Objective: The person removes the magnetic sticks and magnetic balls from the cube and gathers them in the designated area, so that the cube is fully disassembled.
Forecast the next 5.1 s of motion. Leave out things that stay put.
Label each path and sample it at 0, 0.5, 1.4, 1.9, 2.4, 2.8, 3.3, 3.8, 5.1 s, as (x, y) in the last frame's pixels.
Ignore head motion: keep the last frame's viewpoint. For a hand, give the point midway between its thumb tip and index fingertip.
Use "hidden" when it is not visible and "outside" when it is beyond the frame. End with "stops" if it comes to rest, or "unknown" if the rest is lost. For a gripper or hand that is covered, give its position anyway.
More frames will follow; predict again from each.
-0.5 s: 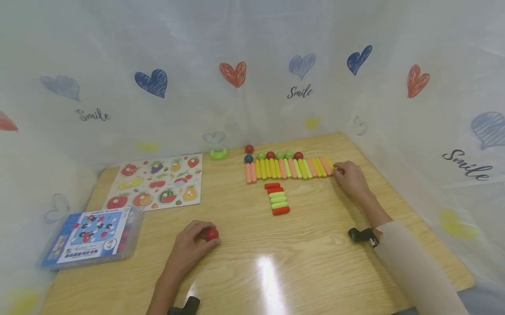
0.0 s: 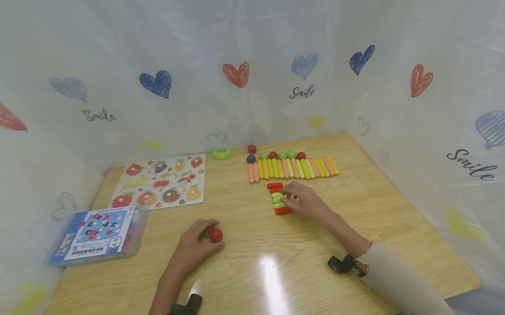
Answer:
red magnetic ball: (215, 234) (217, 234) (226, 227) (241, 209) (259, 193) (272, 183) (286, 174) (298, 165) (310, 153)
left hand: (218, 236) (218, 237) (220, 232) (234, 214) (251, 198) (265, 187) (277, 178) (291, 168) (300, 169)
right hand: (279, 198) (235, 229) (224, 232) (241, 213) (258, 195) (271, 186) (285, 177) (297, 167) (310, 154)

